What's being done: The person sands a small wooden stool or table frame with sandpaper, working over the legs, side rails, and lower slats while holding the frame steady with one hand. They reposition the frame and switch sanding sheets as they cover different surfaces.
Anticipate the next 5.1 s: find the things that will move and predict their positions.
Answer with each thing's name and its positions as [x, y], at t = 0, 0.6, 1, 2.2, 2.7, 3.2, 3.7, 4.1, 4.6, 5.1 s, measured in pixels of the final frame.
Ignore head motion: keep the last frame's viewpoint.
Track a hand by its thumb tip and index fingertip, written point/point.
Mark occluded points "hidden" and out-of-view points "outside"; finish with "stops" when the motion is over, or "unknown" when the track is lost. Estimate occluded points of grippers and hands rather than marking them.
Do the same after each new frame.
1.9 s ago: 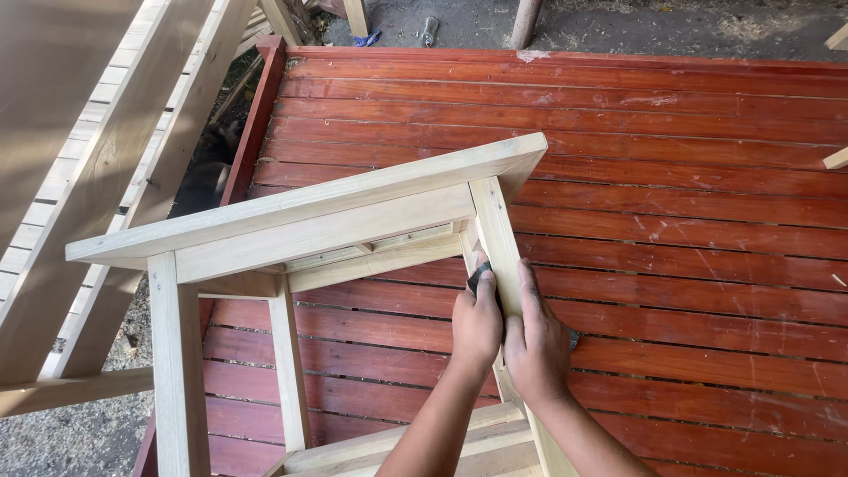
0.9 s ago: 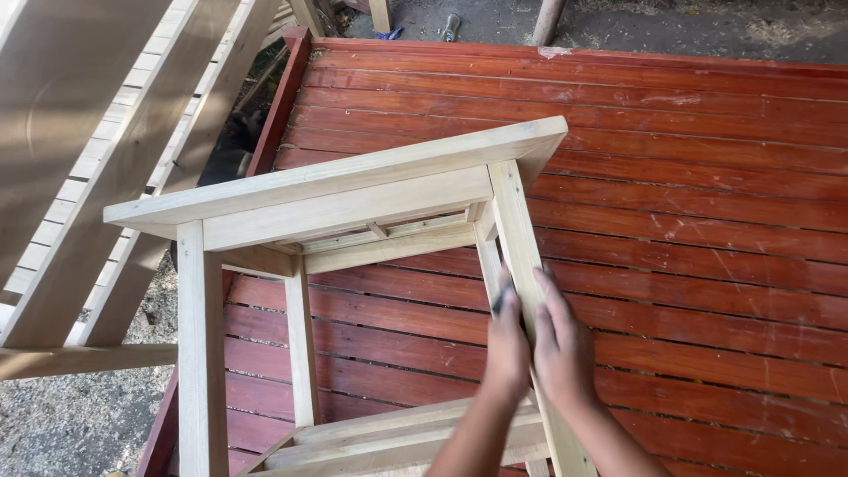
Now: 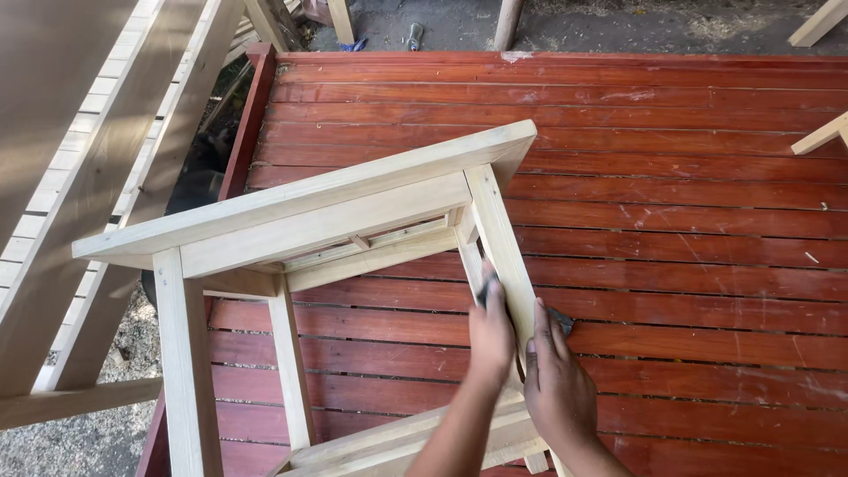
small pale wooden table frame: [342, 269] [349, 274] [350, 284] [358, 290] [359, 294] [356, 296] [361, 295] [359, 302] [364, 304] [368, 308]
folded tan and black sandpaper sheet: [485, 289] [476, 254] [491, 305] outside outside [345, 465] [398, 446] [410, 441] [410, 435] [417, 437]
left hand: [494, 286]/[492, 269] [487, 260]/[503, 253] [498, 297]/[521, 298] [324, 475]/[321, 447] outside/[328, 452] outside/[399, 450] [444, 466]/[457, 427] [440, 466]/[466, 429] [420, 464]/[449, 438] [431, 456]/[466, 434]
right hand: [531, 342]/[544, 298] [544, 345]/[545, 305] [541, 341]/[539, 301] [522, 385]/[541, 334] [527, 386]/[545, 333] [547, 443]/[570, 389] [554, 432]/[577, 382] [554, 433]/[578, 386] [550, 420]/[573, 375] [549, 423]/[574, 376]

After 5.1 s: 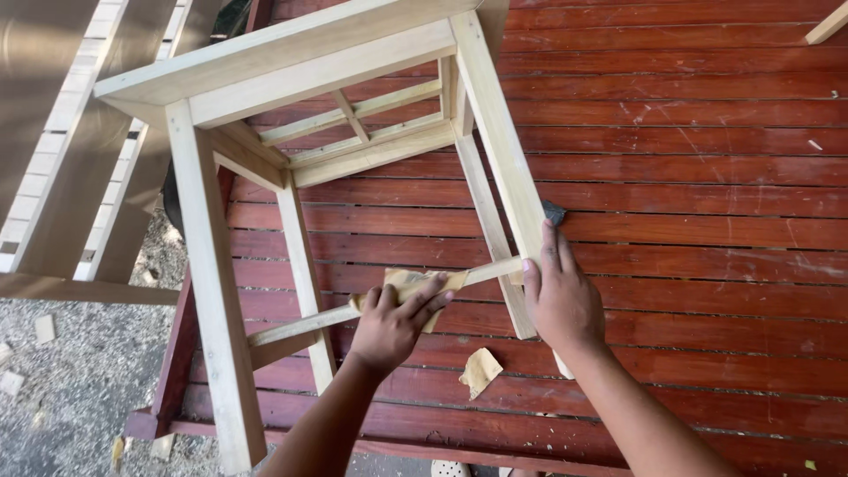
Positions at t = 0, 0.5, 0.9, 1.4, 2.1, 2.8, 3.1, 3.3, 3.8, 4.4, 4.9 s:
folded tan and black sandpaper sheet: [411, 290] [431, 288] [426, 289] [468, 268] [310, 314] [410, 282] [396, 282] [305, 308] [325, 304] [320, 306] [332, 317]
left hand: [423, 309]/[455, 287] [454, 300]/[486, 274] [435, 310]/[473, 286] [499, 290]/[522, 265] [340, 300]/[339, 292] [444, 284]/[442, 272] [410, 293]/[405, 272] [316, 296]/[319, 285] [342, 304]/[340, 282] [325, 283]/[334, 308] [329, 291]/[325, 305]
right hand: [529, 261]/[553, 218] [528, 261]/[553, 219] [533, 262]/[556, 220] [533, 260]/[557, 218] [536, 261]/[558, 219] [507, 256]/[514, 211] [524, 259]/[513, 214] stops

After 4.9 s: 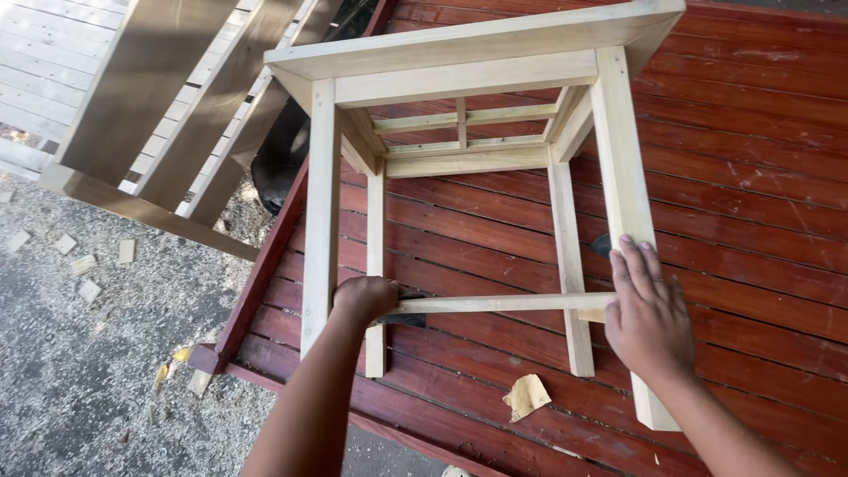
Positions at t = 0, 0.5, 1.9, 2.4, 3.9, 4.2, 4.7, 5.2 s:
folded tan and black sandpaper sheet: [401, 306] [472, 310] [520, 299] [458, 303] [525, 298] [416, 293] [297, 196] [312, 187]
left hand: [406, 281]/[395, 293] [485, 292]/[471, 304] [551, 315]/[562, 288] [489, 323]/[495, 293] [565, 309]/[562, 297] [428, 286]/[421, 295] [267, 175]/[292, 196] [290, 165]/[309, 183]
right hand: [617, 299]/[618, 250] [612, 302]/[617, 254] [615, 298]/[615, 249] [614, 298]/[613, 251] [609, 300]/[612, 244] [601, 263]/[633, 213] [601, 194]/[628, 204] [629, 143]/[624, 181]

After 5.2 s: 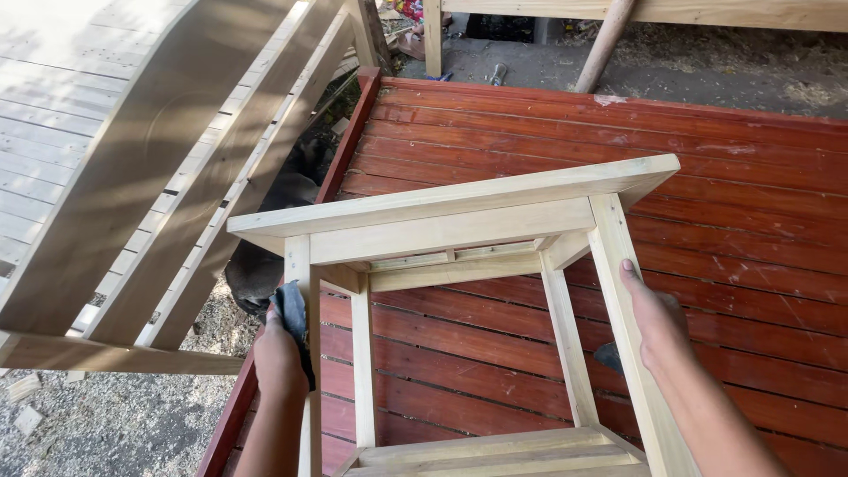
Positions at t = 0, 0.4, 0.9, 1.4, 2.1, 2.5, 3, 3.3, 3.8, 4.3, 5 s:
small pale wooden table frame: [457, 274] [500, 285] [501, 284] [486, 285] [490, 291] [487, 299] [485, 283] [488, 283] [489, 285] [491, 281] [494, 300]
folded tan and black sandpaper sheet: [293, 325] [284, 282] [278, 291] [277, 353] [472, 404] [386, 402] [387, 389] [404, 390] [477, 398] [487, 383] [468, 405]
left hand: [268, 308]/[289, 316] [255, 266]/[287, 258] [247, 279]/[282, 263] [212, 368]/[233, 348] [544, 440]/[536, 403] [444, 376]/[432, 376] [430, 376]/[432, 367] [434, 380]/[427, 379] [488, 442]/[471, 378] [469, 388]/[471, 377] [443, 432]/[454, 397]
right hand: [623, 265]/[621, 296] [750, 233]/[717, 252] [694, 370]/[752, 355] [526, 392]/[548, 418] [541, 384]/[548, 392] [533, 385]/[545, 399] [527, 368]/[537, 377] [526, 374]/[534, 383] [534, 379]/[544, 386] [548, 379]/[552, 389] [540, 403]/[553, 419]

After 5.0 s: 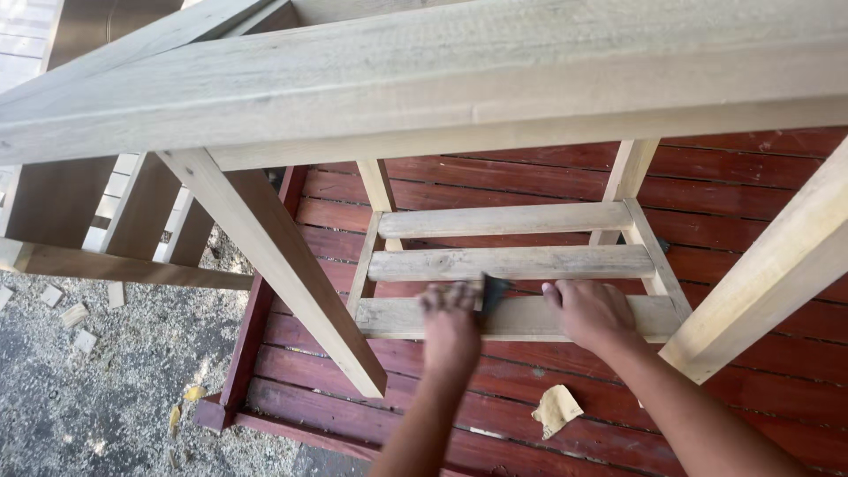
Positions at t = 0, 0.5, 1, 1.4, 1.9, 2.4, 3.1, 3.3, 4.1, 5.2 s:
small pale wooden table frame: [497, 186] [501, 183] [499, 184] [492, 186] [487, 186] [483, 184] [484, 175] [473, 166] [462, 160] [477, 165]
folded tan and black sandpaper sheet: [474, 294] [496, 296] [501, 290] [415, 280] [406, 279] [422, 278] [405, 270] [459, 266] [624, 254] [609, 264]
left hand: [451, 320]/[460, 287] [451, 353]/[480, 280] [491, 321]/[493, 288] [429, 288]/[417, 289] [411, 289]/[400, 309] [432, 284]/[425, 300] [404, 277]/[396, 291] [472, 275]/[455, 296] [619, 275]/[604, 287] [638, 283]/[603, 298]
right hand: [547, 283]/[561, 299] [548, 270]/[558, 277] [547, 275]/[558, 283] [547, 268]/[572, 312] [546, 266]/[566, 311] [547, 266]/[562, 310] [563, 312]/[583, 270] [583, 316]/[597, 262] [669, 220]/[695, 222] [672, 236]/[698, 229]

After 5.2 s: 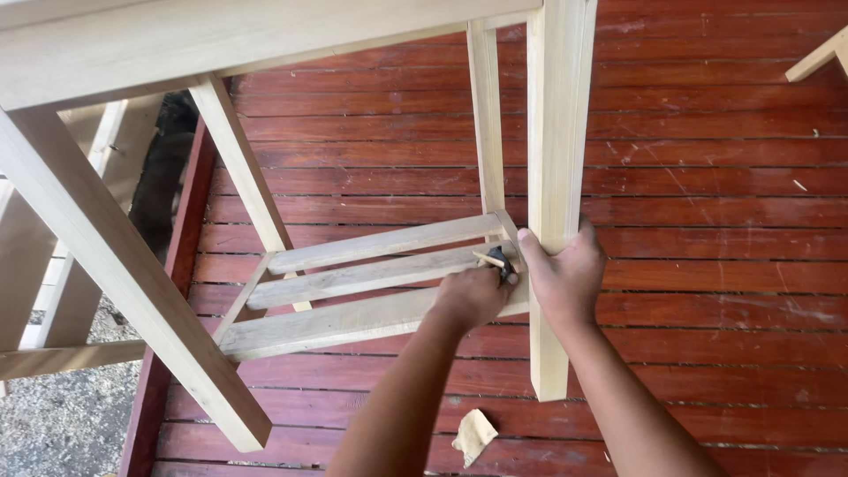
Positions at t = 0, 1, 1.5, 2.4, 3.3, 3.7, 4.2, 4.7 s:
small pale wooden table frame: [344, 186] [345, 188] [345, 188] [349, 190] [351, 192] [362, 186] [364, 193] [357, 186]
folded tan and black sandpaper sheet: [496, 261] [509, 280] [511, 278] [505, 287] [380, 276] [274, 288] [352, 276] [432, 275]
left hand: [519, 275]/[497, 293] [509, 313]/[496, 307] [515, 302]/[502, 277] [492, 323]/[511, 284] [397, 303]/[390, 293] [311, 306]/[308, 317] [368, 302]/[362, 305] [428, 309]/[428, 284]
right hand: [525, 230]/[546, 221] [530, 235]/[554, 223] [534, 222]/[558, 214] [537, 213]/[556, 206] [532, 218]/[554, 211] [534, 212]/[556, 204] [532, 215]/[553, 209] [533, 208]/[554, 202]

